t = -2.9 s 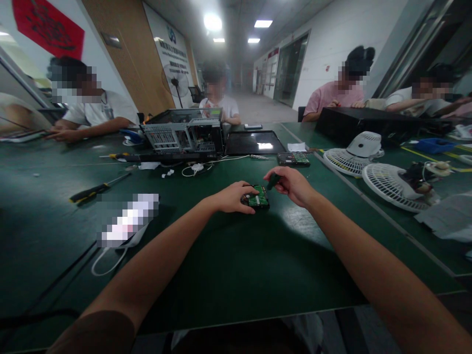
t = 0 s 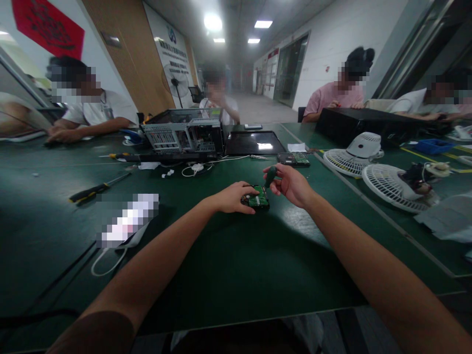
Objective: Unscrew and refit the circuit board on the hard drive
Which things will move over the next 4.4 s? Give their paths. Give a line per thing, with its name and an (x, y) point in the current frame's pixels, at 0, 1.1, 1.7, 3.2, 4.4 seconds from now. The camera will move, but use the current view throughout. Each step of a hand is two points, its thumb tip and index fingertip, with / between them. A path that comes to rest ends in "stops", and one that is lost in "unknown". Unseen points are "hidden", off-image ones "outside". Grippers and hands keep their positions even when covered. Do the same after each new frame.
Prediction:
green-handled screwdriver: (270, 179) (270, 181) (269, 182) (274, 179) (316, 178)
right hand: (277, 164)/(267, 171) (274, 168)/(270, 175) (270, 169)/(271, 173) (264, 178)/(271, 176) (316, 178)/(313, 172)

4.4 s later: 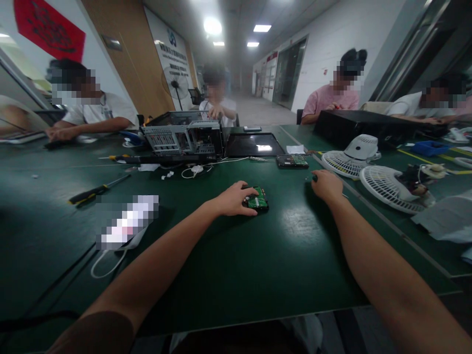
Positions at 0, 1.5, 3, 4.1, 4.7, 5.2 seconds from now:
hard drive with green circuit board: (254, 200) (249, 195) (245, 191) (253, 189) stops
green-handled screwdriver: (314, 179) (308, 179) (278, 186) stops
left hand: (256, 214)/(259, 194) (237, 205)/(254, 194) (262, 204)/(257, 199) (258, 204)/(262, 201) stops
right hand: (314, 179)/(312, 173) (306, 181)/(308, 181) (273, 190)/(272, 189) (270, 195)/(269, 194) stops

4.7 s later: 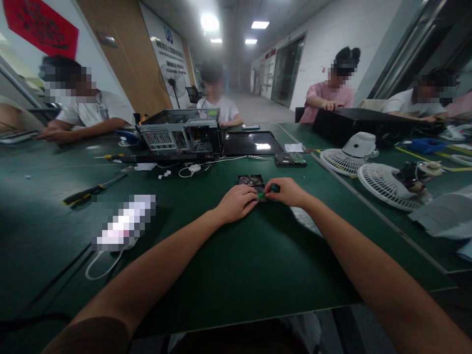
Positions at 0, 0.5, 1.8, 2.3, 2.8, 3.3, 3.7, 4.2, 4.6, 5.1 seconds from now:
green-handled screwdriver: (274, 189) (276, 187) (273, 190) (276, 186) (283, 174) (277, 177) stops
right hand: (268, 195)/(266, 193) (269, 193)/(269, 192) (267, 195)/(266, 195) (268, 189)/(269, 189) (279, 164)/(280, 171) (275, 166)/(275, 174) (274, 167)/(272, 166) (270, 171)/(270, 164) (270, 171)/(269, 163) (278, 164)/(273, 167)

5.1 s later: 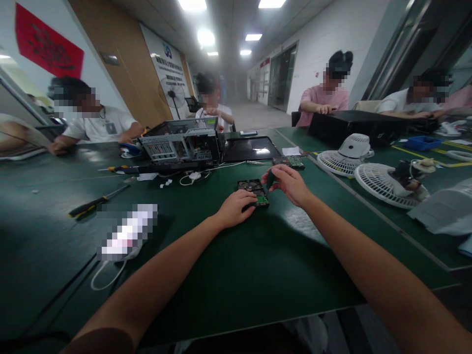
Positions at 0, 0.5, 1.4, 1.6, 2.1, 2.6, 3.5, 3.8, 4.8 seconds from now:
left hand: (255, 207)/(260, 201) (254, 208)/(260, 201) (252, 203)/(252, 193) (241, 194)/(247, 191) (236, 194)/(243, 194) (236, 195)/(244, 196) stops

